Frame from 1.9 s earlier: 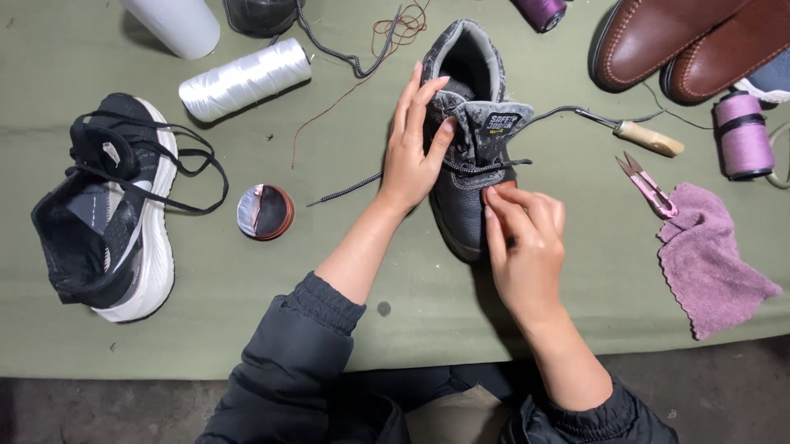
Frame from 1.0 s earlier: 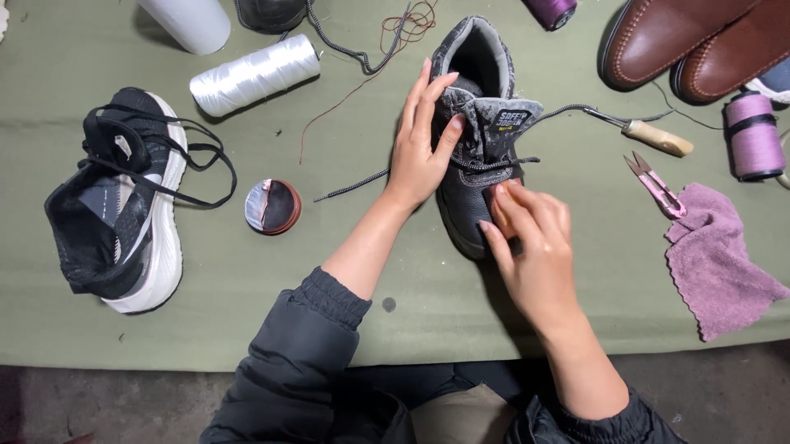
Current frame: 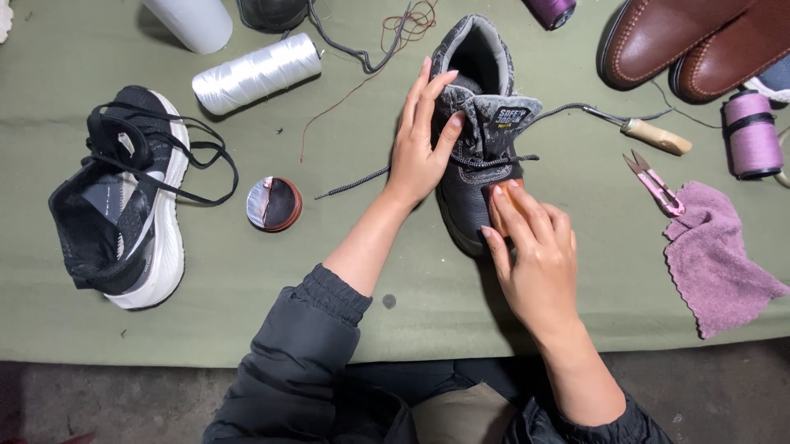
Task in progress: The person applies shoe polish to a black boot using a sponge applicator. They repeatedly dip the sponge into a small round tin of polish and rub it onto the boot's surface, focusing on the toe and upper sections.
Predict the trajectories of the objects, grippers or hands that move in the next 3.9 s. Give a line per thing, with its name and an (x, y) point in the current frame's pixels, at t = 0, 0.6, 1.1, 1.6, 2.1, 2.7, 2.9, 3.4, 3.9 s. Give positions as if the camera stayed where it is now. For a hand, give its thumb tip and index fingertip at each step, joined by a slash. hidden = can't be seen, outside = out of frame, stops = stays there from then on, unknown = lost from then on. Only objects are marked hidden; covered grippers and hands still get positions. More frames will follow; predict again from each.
orange sponge applicator: (504, 197) (496, 201) (514, 204) (506, 209) (511, 195) (515, 199) (506, 191) (505, 192) (523, 191)
small round shoe polish tin: (274, 205) (274, 205) (273, 205) (291, 206) (392, 207) stops
left hand: (457, 114)/(452, 75) (437, 136)/(412, 74) (305, 224)/(223, 169) (324, 220)/(251, 168) (417, 230)/(364, 187) (413, 224)/(355, 189) (414, 223)/(356, 191) (416, 225)/(359, 195) (419, 224)/(359, 198)
right hand: (489, 225)/(496, 190) (496, 224)/(492, 197) (510, 217)/(511, 189) (506, 218)/(499, 200) (515, 215)/(510, 196) (517, 218)/(508, 203) (507, 215)/(497, 195) (504, 215)/(495, 192) (525, 211)/(520, 187)

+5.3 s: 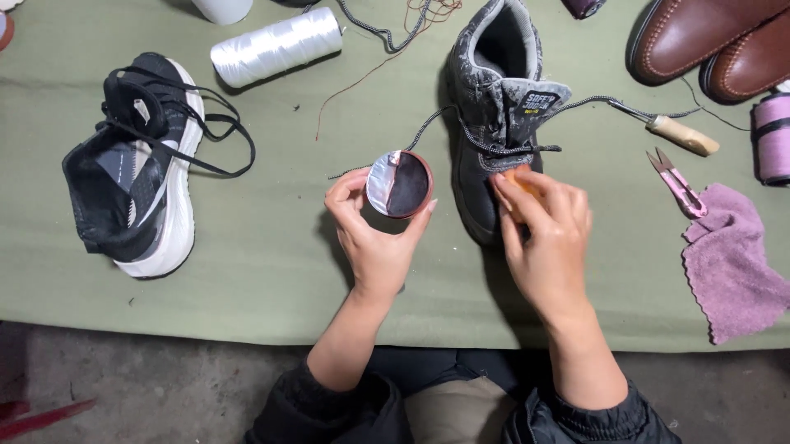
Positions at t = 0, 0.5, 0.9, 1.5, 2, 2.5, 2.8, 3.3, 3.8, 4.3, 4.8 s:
orange sponge applicator: (516, 185) (530, 179) (528, 178) (545, 189) (534, 186) (527, 213) (538, 212) (544, 219) (553, 228) (557, 224) (556, 221)
small round shoe polish tin: (399, 185) (402, 188) (406, 187) (408, 189) (411, 189) stops
left hand: (434, 201)/(364, 187) (436, 203)/(368, 188) (440, 206)/(373, 187) (442, 205)/(377, 186) (443, 206)/(380, 187) stops
right hand: (506, 205)/(498, 180) (512, 196)/(504, 177) (527, 200)/(513, 180) (543, 217)/(521, 201) (533, 211)/(515, 198) (543, 237)/(523, 223) (550, 234)/(535, 219) (552, 233)/(551, 210) (547, 238)/(543, 216) (559, 237)/(545, 225) (557, 239)/(544, 228)

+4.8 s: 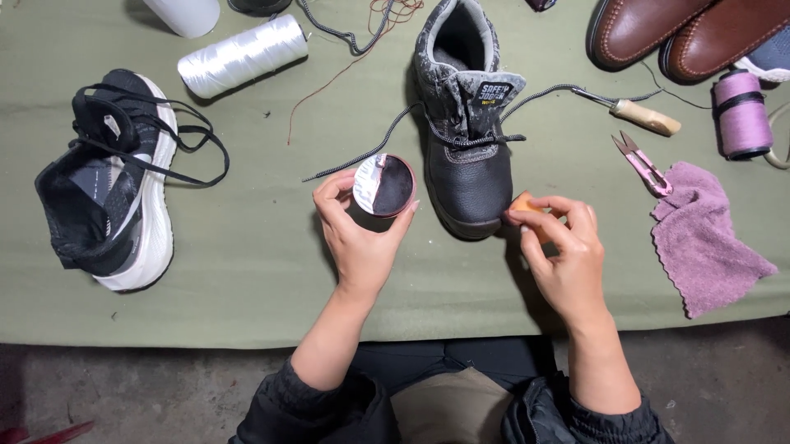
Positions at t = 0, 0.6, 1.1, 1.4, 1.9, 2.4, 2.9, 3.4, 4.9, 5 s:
orange sponge applicator: (525, 210) (498, 215) (533, 191) (511, 201) (501, 174) (500, 194) (500, 201) (507, 207) (490, 206) (497, 206)
right hand: (528, 227)/(514, 217) (495, 236)/(480, 228) (537, 206)/(534, 184) (507, 220)/(500, 199) (490, 185)/(492, 167) (495, 215)/(490, 194) (498, 221)/(489, 204) (507, 225)/(495, 203) (501, 236)/(482, 223) (510, 233)/(491, 222)

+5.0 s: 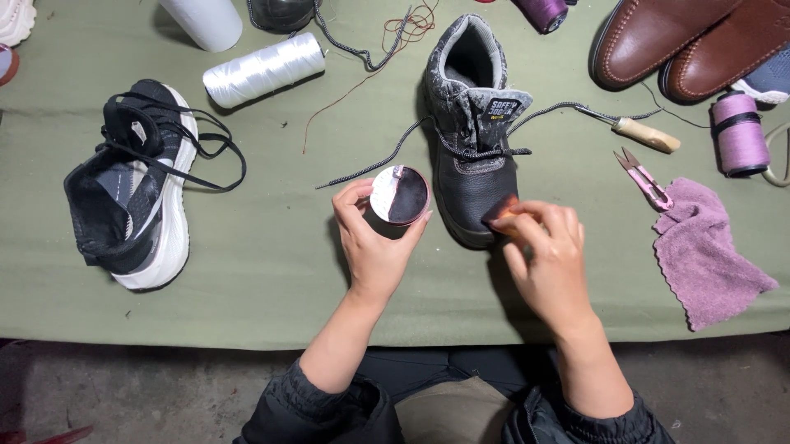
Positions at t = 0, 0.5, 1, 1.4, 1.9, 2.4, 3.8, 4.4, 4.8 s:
orange sponge applicator: (504, 215) (521, 185) (511, 210) (516, 226) (493, 186) (459, 197) (509, 215) (522, 184) (521, 216)
right hand: (515, 241)/(498, 229) (524, 201)/(518, 168) (507, 235)/(499, 205) (526, 247)/(504, 229) (490, 204)/(492, 172) (460, 230)/(445, 215) (521, 242)/(501, 225) (518, 200)/(519, 169) (520, 234)/(520, 207)

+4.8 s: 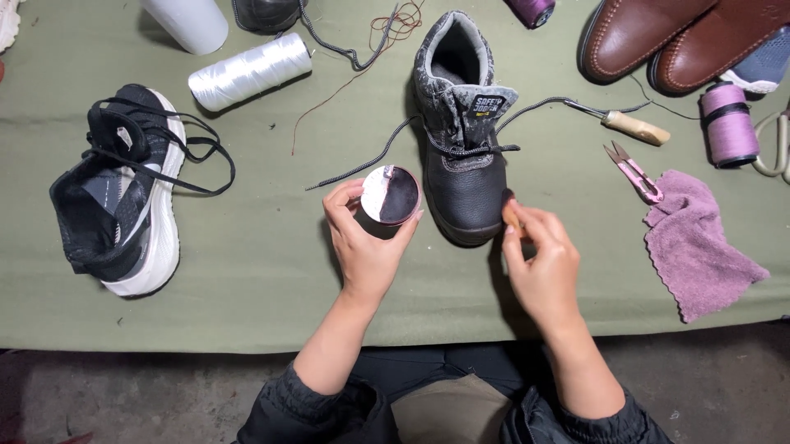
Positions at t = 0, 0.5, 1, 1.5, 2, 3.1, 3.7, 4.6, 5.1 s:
orange sponge applicator: (511, 212) (498, 229) (497, 208) (498, 211) (522, 206) (436, 154) (463, 181) (503, 221) (520, 162)
small round shoe polish tin: (390, 196) (390, 196) (360, 191) (295, 194) stops
black work boot with grey collar: (462, 128) (470, 135) (472, 134) stops
left hand: (419, 213)/(362, 194) (419, 214)/(361, 195) (389, 213)/(332, 190) (369, 229)/(305, 178) (444, 252)/(440, 188) (468, 120)/(462, 91) stops
right hand: (510, 230)/(509, 203) (515, 245)/(502, 224) (496, 222)/(495, 204) (495, 233)/(498, 202) (518, 222)/(520, 198) (437, 174)/(435, 169) (441, 178)/(438, 182) (512, 235)/(506, 225) (523, 176)/(519, 168)

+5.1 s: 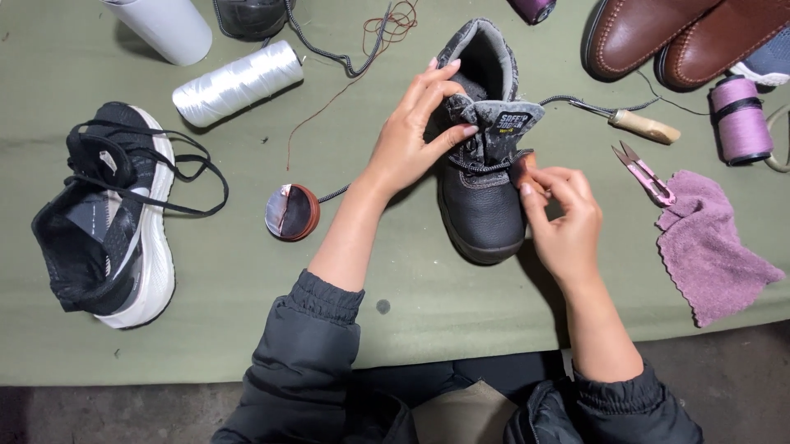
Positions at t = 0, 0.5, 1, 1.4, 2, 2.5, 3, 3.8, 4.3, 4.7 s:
orange sponge applicator: (527, 171) (522, 211) (550, 188) (532, 194) (533, 191) (526, 233) (524, 190) (504, 244) (473, 198) (479, 222)
right hand: (530, 186)/(526, 177) (529, 231)/(518, 217) (565, 199)/(556, 182) (530, 215)/(531, 184) (542, 211)/(530, 178) (534, 255)/(523, 225) (534, 212)/(526, 185) (512, 266)/(492, 251) (471, 226)/(453, 201) (475, 252)/(459, 236)

